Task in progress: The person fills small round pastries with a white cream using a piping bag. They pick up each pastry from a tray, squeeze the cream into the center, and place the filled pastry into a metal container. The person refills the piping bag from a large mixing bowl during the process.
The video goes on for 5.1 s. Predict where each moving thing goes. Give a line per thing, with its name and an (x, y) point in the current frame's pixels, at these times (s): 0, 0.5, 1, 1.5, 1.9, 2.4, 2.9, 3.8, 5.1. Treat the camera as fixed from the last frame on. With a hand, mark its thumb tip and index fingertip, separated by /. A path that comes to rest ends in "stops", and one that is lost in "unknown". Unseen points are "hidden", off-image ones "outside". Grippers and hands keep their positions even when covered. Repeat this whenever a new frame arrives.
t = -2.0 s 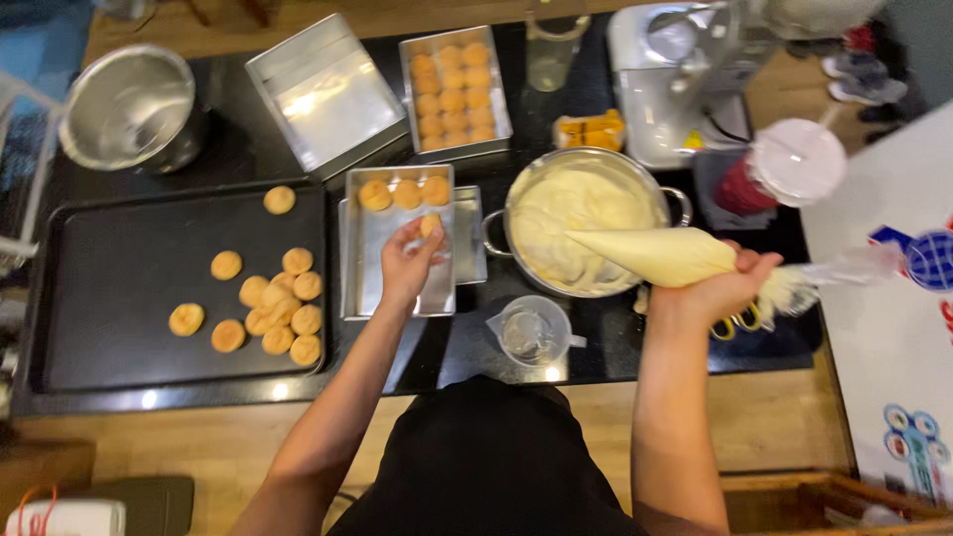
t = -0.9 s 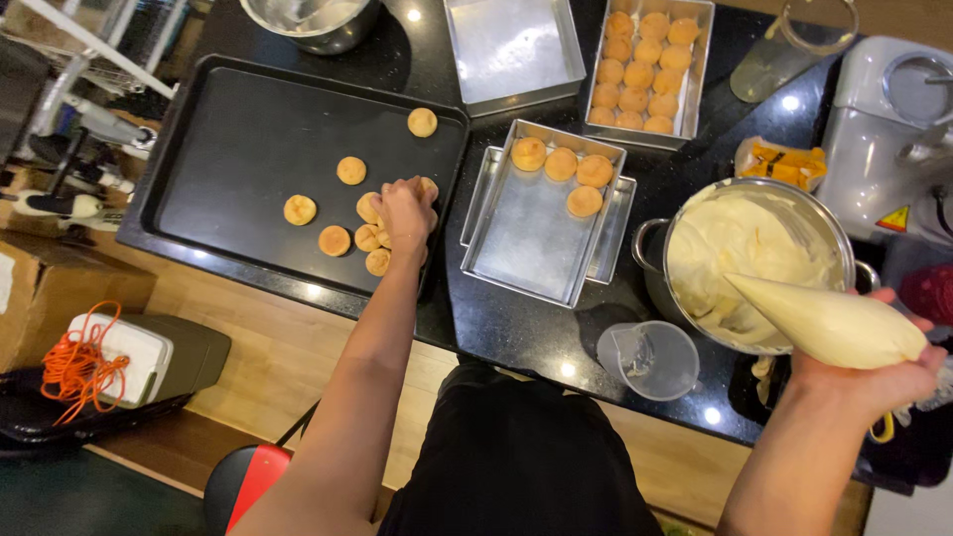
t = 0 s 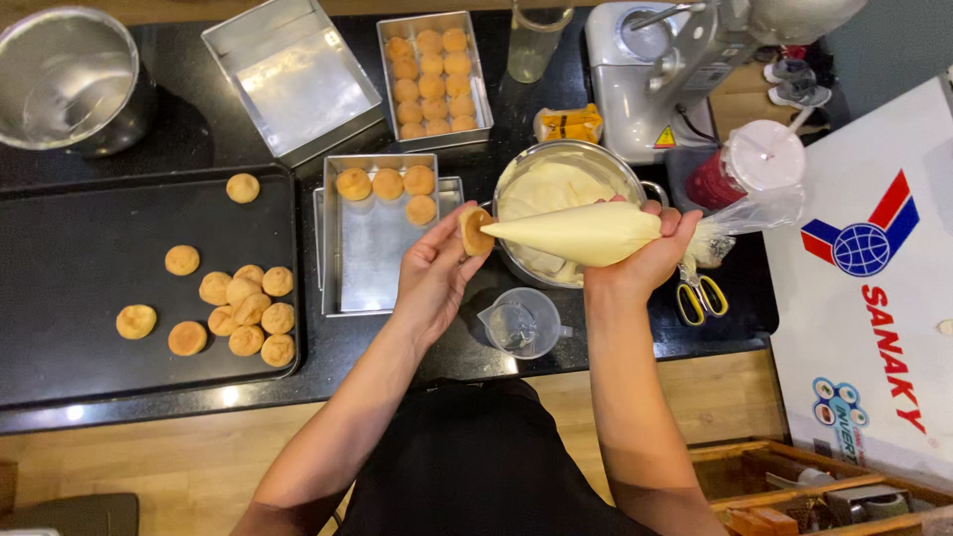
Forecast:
piping bag of cream: (588, 234) (599, 248) (598, 249) (598, 250) (596, 249) (605, 255) (633, 276) (688, 317) (618, 214)
small round golden pastry: (475, 231) (490, 243) (494, 245) (494, 244) (494, 242) (504, 246) (534, 256) (458, 230) (367, 226)
left hand: (464, 232)/(474, 207) (487, 257)/(489, 222) (490, 259)/(492, 226) (491, 258)/(496, 226) (492, 255)/(497, 226) (506, 258)/(505, 227) (534, 255)/(537, 246) (462, 234)/(457, 224) (225, 321)/(201, 312)
right hand: (700, 215)/(662, 234) (724, 210)/(675, 238) (723, 209)/(676, 242) (717, 212)/(671, 245) (714, 211)/(669, 244) (722, 235)/(681, 256) (740, 292)/(704, 291) (797, 354)/(731, 342) (683, 199)/(664, 189)

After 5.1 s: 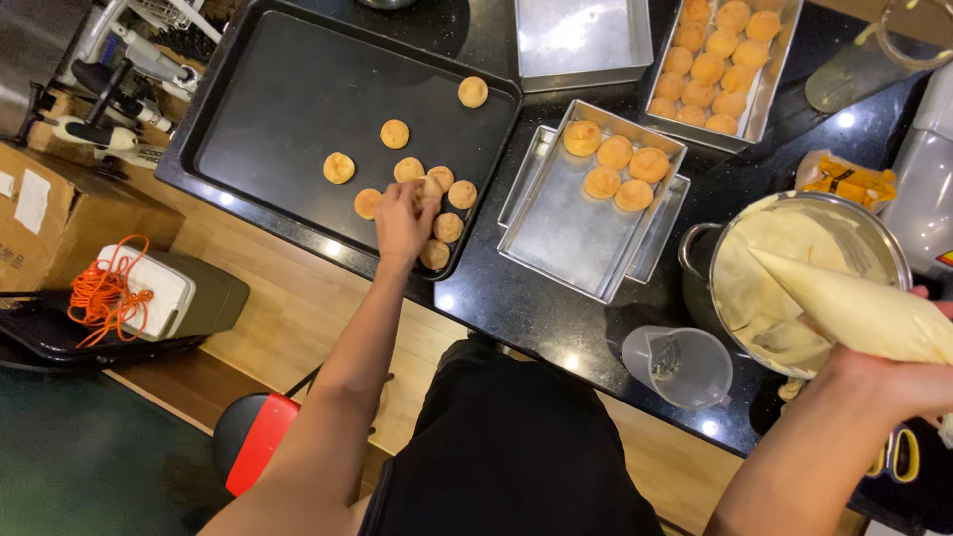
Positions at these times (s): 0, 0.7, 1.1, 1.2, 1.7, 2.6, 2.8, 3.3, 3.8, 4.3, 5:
piping bag of cream: (871, 316) (834, 270) (796, 263) (787, 266) (768, 271) (818, 318) (825, 326) (839, 329) (841, 345) (848, 358) (865, 390)
small round golden pastry: (447, 228) (453, 225) (457, 219) (460, 210) (628, 226) (680, 250) (684, 251) (695, 264) (697, 273) (711, 281) (732, 295)
left hand: (433, 199)/(419, 181) (453, 228)/(446, 209) (460, 218)/(456, 214) (464, 207)/(459, 210) (631, 231)/(648, 206) (692, 270)/(710, 243) (695, 269)/(709, 240) (706, 273)/(722, 255) (711, 280)/(728, 270) (722, 288)/(739, 278) (745, 295)/(755, 291)
right hand: outside (944, 292)/(933, 281) (888, 277)/(896, 260) (884, 276)/(886, 266) outside/(888, 304) outside/(941, 356) outside/(947, 363) outside outside/(937, 373) outside/(951, 405) outside/(946, 471)

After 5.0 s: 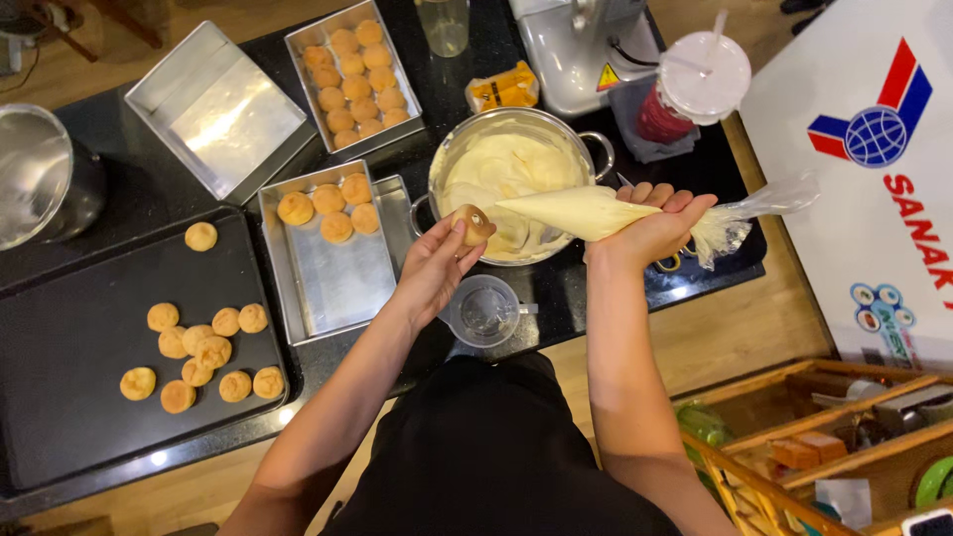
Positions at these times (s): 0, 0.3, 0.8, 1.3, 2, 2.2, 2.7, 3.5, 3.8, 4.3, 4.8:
piping bag of cream: (588, 211) (586, 223) (637, 246) (613, 240) (613, 172) (448, 154) (473, 121) (595, 195) (598, 200) (610, 217) (614, 228)
small round golden pastry: (472, 225) (489, 214) (446, 220) (315, 248) (307, 236) stops
small round golden pastry: (213, 351) (213, 351) (213, 351) (213, 351) (213, 351) (213, 351) (213, 351) (192, 356) (236, 348) (257, 336) (243, 308)
left hand: (457, 224)/(472, 213) (484, 217)/(496, 204) (442, 229)/(444, 211) (314, 265)/(304, 238) (345, 228)/(327, 195) (476, 189)/(443, 126) (507, 93)/(549, 127) (198, 353)/(170, 348) (234, 353)/(209, 348) (256, 334)/(243, 330) (235, 313)/(227, 304)
right hand: (717, 194)/(669, 219) (696, 216)/(658, 227) (758, 240)/(702, 254) (752, 229)/(687, 247) (577, 134)/(569, 134) (462, 194)/(466, 181) (488, 183)/(488, 139) (654, 169)/(628, 174) (660, 181)/(626, 188) (712, 220)/(659, 216) (735, 232)/(670, 232)

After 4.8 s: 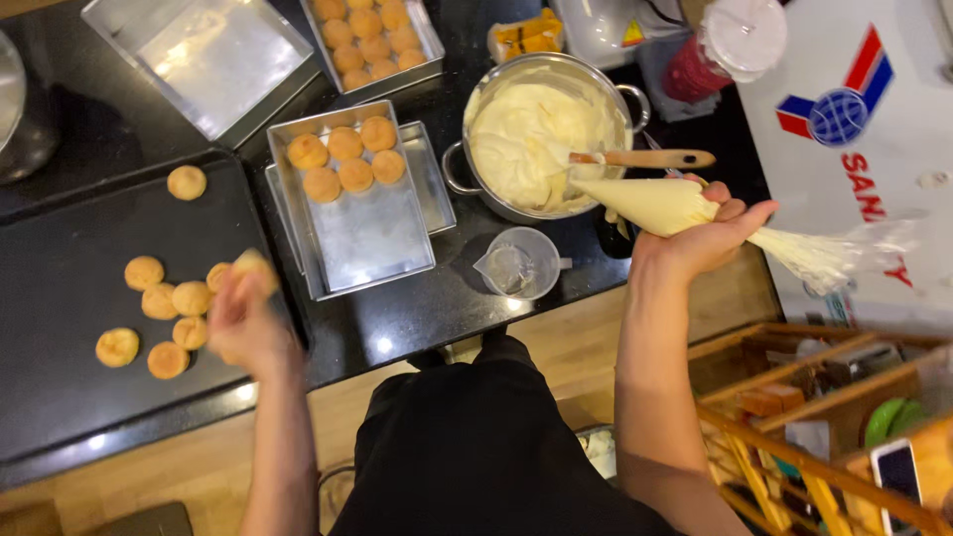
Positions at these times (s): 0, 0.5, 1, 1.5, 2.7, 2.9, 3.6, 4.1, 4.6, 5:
piping bag of cream: (663, 204) (574, 174) (576, 166) (574, 169) (601, 173) (602, 174) (619, 190) (619, 191) (620, 191) (612, 192)
small round golden pastry: (253, 274) (458, 184) (470, 185) (473, 184) (496, 194) (493, 193) (467, 201) (386, 206) (376, 204) (385, 205)
left hand: (251, 280)/(239, 269) (446, 192)/(447, 161) (470, 209)/(460, 165) (472, 206)/(466, 164) (493, 201)/(498, 180) (488, 194)/(503, 187) (467, 207)/(465, 193) (386, 213)/(361, 215) (384, 208)/(359, 209) (394, 212)/(373, 195)
right hand: (780, 212)/(721, 210) (685, 138)/(633, 167) (697, 99)/(644, 152) (690, 100)/(644, 157) (712, 117)/(675, 168) (707, 128)/(673, 170) (718, 180)/(676, 200) (720, 169)/(683, 199) (719, 160)/(685, 194) (709, 160)/(681, 194)

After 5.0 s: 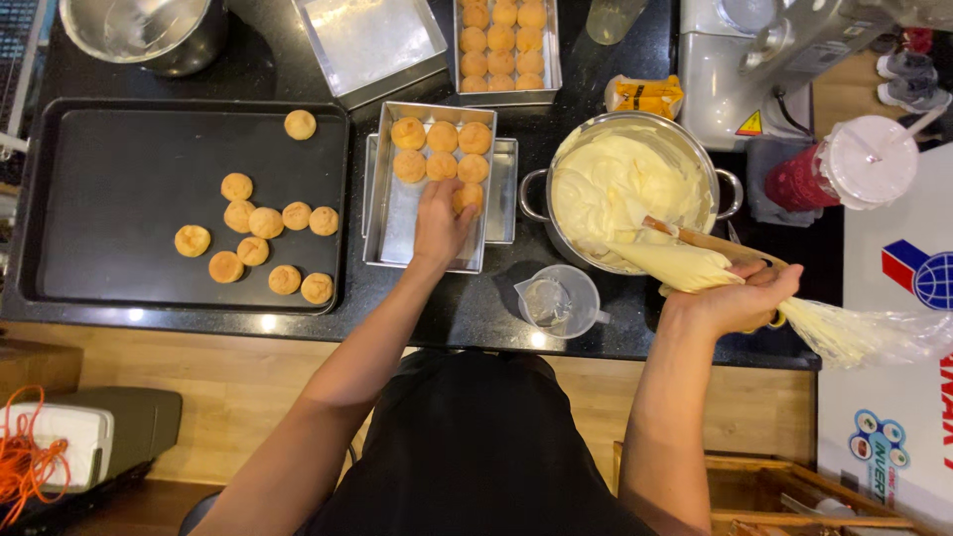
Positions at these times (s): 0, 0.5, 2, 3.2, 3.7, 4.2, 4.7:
piping bag of cream: (688, 266) (716, 258) (571, 192) (614, 225) (616, 231) (662, 252) (663, 266)
small round golden pastry: (265, 222) (265, 222) (366, 194) (523, 216) (530, 219) (572, 229) (578, 243)
left hand: (473, 208)/(461, 185) (453, 210)/(442, 186) (362, 212)/(360, 189) (513, 231)/(526, 204) (522, 234)/(534, 204) (564, 236)/(575, 214) (571, 243)/(583, 225)
right hand: (803, 273)/(758, 295) (821, 271)/(783, 279) (669, 159)/(632, 189) (741, 175)/(683, 222) (741, 184)/(688, 228) (803, 242)/(738, 266) (797, 249)/(735, 275)

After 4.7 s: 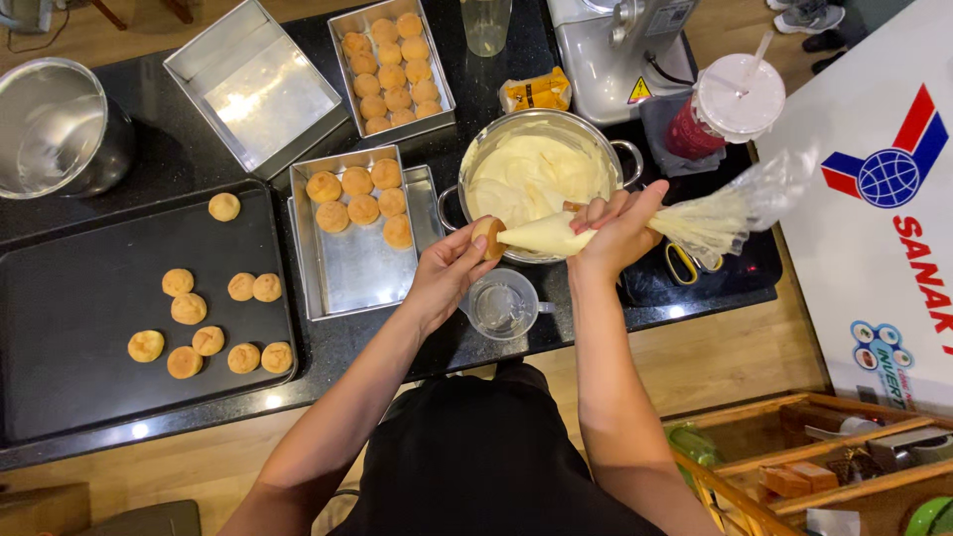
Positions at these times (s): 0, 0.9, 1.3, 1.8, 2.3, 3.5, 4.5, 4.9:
piping bag of cream: (563, 234) (583, 227) (573, 222) (618, 200) (619, 198) (479, 217) (510, 218) (511, 219)
small round golden pastry: (488, 237) (455, 229) (373, 237) (364, 242) stops
small round golden pastry: (188, 308) (188, 308) (188, 308) (188, 308) (181, 309) (373, 232) (443, 236) (447, 238)
left hand: (480, 239)/(491, 220) (434, 228)/(451, 216) (374, 246)/(358, 226) (255, 250)/(239, 244) (199, 294)/(181, 296) (370, 234)/(378, 207) (431, 240)/(448, 219) (437, 241)/(453, 220)
right hand: (666, 182)/(626, 222) (692, 201)/(651, 223) (676, 185)/(643, 218) (695, 182)/(666, 188) (674, 174)/(652, 175) (604, 161)/(552, 197) (614, 142)/(579, 193) (617, 148)/(580, 200)

